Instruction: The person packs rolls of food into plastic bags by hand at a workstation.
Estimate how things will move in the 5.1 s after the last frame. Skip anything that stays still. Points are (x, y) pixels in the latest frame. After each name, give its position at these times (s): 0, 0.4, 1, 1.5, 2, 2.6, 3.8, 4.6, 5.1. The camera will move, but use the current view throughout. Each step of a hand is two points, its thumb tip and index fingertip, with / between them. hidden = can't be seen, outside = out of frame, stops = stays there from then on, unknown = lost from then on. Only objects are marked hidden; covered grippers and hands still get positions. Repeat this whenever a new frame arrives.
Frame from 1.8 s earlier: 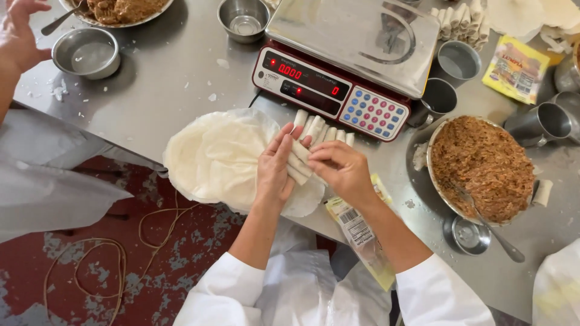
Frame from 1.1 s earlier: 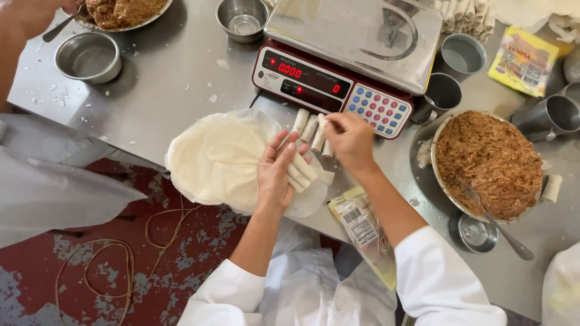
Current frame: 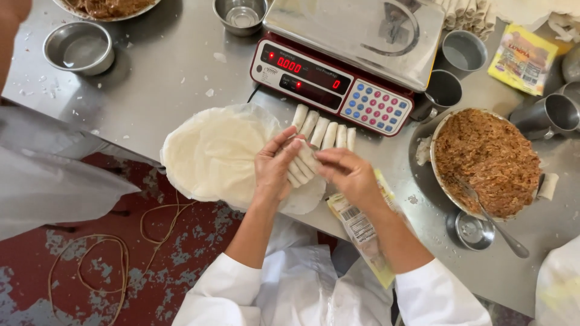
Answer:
yellow printed plastic bag: (364, 231) (364, 231) (364, 231) (364, 231) (364, 231) (364, 231) (392, 226) stops
bunch of white spring rolls: (303, 166) (285, 166) (311, 167) (325, 176) (332, 179) (344, 183) (440, 269) (406, 282) (385, 249)
left hand: (300, 141)/(292, 126) (276, 142)/(270, 131) (311, 148)/(304, 134) (331, 156)/(323, 139) (339, 163)/(331, 144) (352, 171)/(343, 146) (417, 254)/(412, 221) (411, 269)/(421, 266) (377, 209)/(384, 197)
right hand: (316, 167)/(317, 152) (304, 129)/(301, 124) (326, 167)/(332, 151) (330, 183)/(340, 164) (345, 186)/(350, 169) (346, 193)/(361, 176) (438, 285)/(454, 252) (396, 295)/(406, 266) (383, 265)/(395, 233)

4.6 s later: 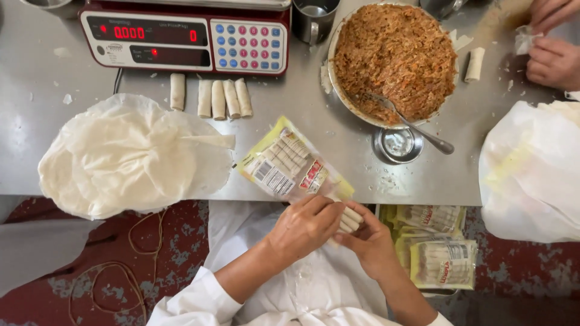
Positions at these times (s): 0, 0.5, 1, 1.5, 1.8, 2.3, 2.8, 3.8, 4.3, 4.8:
bunch of white spring rolls: (346, 218) (313, 196) hidden hidden hidden hidden hidden hidden hidden hidden
single white spring roll: (178, 91) (178, 91) (178, 91) (238, 109) (322, 178) (399, 143) (359, 207) hidden hidden hidden
left hand: (330, 209)/(338, 203) (286, 159)/(291, 143) (230, 118)/(229, 109) (242, 116)/(240, 104) (323, 195)/(323, 165) (309, 167)/(304, 148) (307, 161)/(305, 141) (335, 210)/(333, 157) (284, 161)/(281, 137) (283, 139)/(288, 119)
right hand: (337, 235)/(345, 203) (314, 212)/(320, 175) (337, 215)/(336, 179) (368, 197)/(363, 179) (339, 187)/(337, 174) (401, 153)/(403, 144) (370, 226)/(365, 210) (350, 183)/(353, 186) (342, 210)/(340, 210) (321, 204)/(309, 202)

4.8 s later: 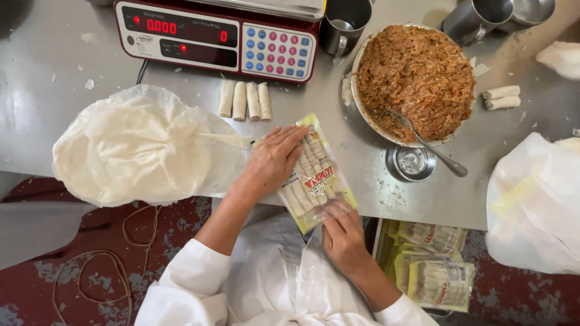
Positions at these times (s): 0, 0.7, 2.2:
yellow printed plastic bag: (306, 177) (305, 174) outside
left hand: (300, 148)/(306, 128) (280, 146)/(285, 123) (241, 164)/(246, 156)
right hand: (331, 215)/(320, 211) (335, 215)/(344, 213) (259, 10)/outside

